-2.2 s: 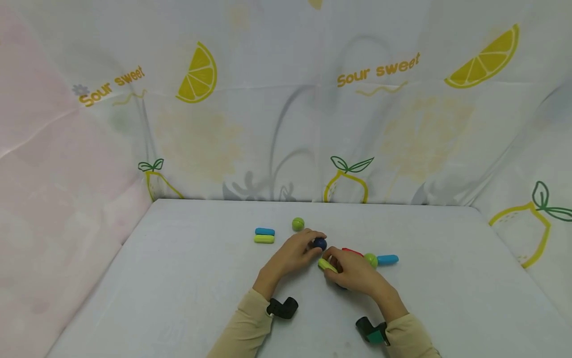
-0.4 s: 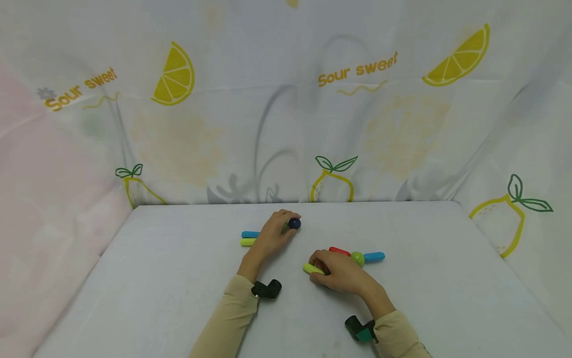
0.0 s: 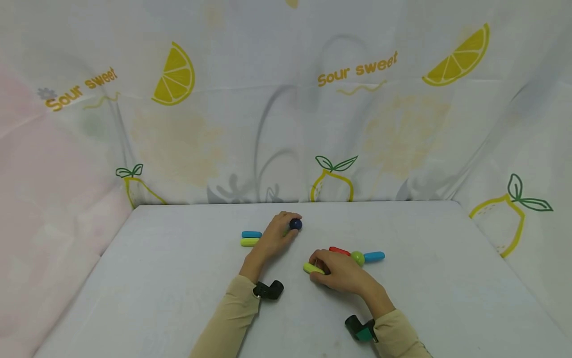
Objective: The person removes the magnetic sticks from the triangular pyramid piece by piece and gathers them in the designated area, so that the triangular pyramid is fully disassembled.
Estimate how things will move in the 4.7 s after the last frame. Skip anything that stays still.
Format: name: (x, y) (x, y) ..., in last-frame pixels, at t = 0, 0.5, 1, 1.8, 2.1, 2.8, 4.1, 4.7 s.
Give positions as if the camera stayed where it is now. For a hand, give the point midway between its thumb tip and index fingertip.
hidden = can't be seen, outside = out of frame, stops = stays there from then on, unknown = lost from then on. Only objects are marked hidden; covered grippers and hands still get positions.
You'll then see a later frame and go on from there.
yellow-green magnetic stick: (314, 270) (314, 269) (314, 270) (313, 271) (315, 273) (301, 271) (271, 253) (252, 246)
dark blue magnetic ball: hidden hidden hidden (328, 282) (332, 283) (319, 270) stops
left hand: (294, 225) (297, 230) (299, 223) (305, 251) (311, 273) (296, 274) (266, 257) (246, 250)

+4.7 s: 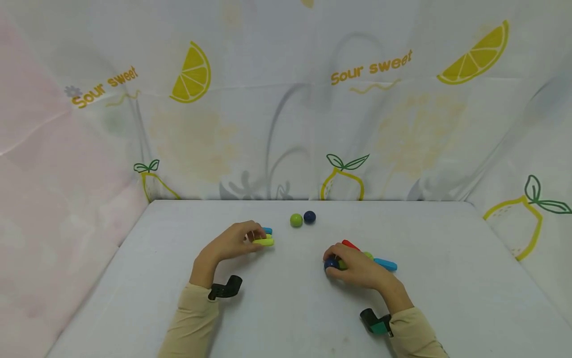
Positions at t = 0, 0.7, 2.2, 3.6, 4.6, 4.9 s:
dark blue magnetic ball: (331, 265) (329, 263) (323, 266) (303, 238) (283, 219) (284, 220)
left hand: (258, 245) (256, 245) (320, 271) (299, 241) (279, 220) (280, 216)

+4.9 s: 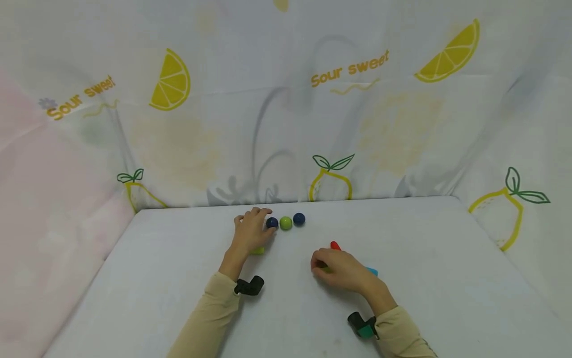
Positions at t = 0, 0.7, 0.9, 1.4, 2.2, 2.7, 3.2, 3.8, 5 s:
red magnetic stick: (336, 247) (332, 251) (326, 253) (313, 248) (310, 267) (310, 270) (309, 270) (298, 276) (252, 257)
light blue magnetic stick: (373, 271) (359, 258) (356, 254) (328, 232) (319, 244) (318, 246) (314, 251) stops
green magnetic ball: hidden hidden hidden (328, 246) (325, 260) stops
yellow-green magnetic stick: (326, 270) (335, 263) (338, 261) (345, 256) (340, 261) stops
left hand: (269, 220) (322, 251) (319, 254) (306, 251) (303, 273) (304, 275) (302, 276) (292, 278) (244, 261)
right hand: (310, 273) (312, 280) (317, 279) (333, 266) (327, 263) (319, 266) stops

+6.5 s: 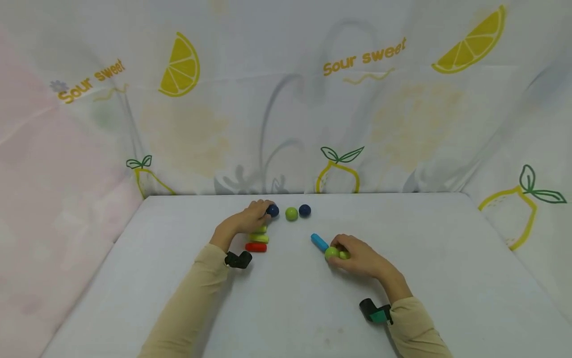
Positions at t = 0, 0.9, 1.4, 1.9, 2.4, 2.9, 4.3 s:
light blue magnetic stick: (319, 243) (320, 242) (320, 242) (315, 246) (315, 253) (313, 255) (260, 244)
left hand: (267, 212) (266, 209) (267, 214) (300, 232) (317, 256) (314, 256) (261, 248)

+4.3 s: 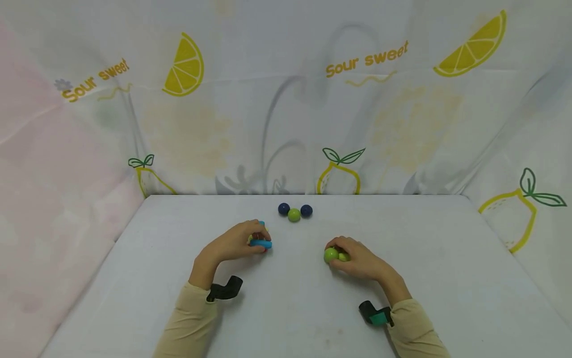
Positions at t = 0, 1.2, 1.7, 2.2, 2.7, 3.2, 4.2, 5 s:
light blue magnetic stick: (261, 244) (257, 254) stops
green magnetic ball: (331, 255) (331, 255) (330, 255) (326, 253) (324, 255) (323, 254) (322, 218) (319, 212)
left hand: (263, 248) (255, 257) (283, 249) (327, 256) (326, 260) (325, 256) (323, 221) (320, 208)

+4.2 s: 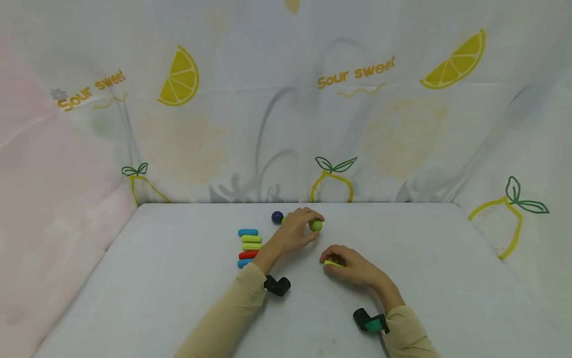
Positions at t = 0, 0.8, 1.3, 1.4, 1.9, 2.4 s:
yellow-green magnetic stick: (333, 264) (330, 261) (325, 258) (323, 260) (319, 260) (258, 262)
left hand: (316, 228) (313, 215) (316, 258) (316, 262) (311, 261) (252, 264)

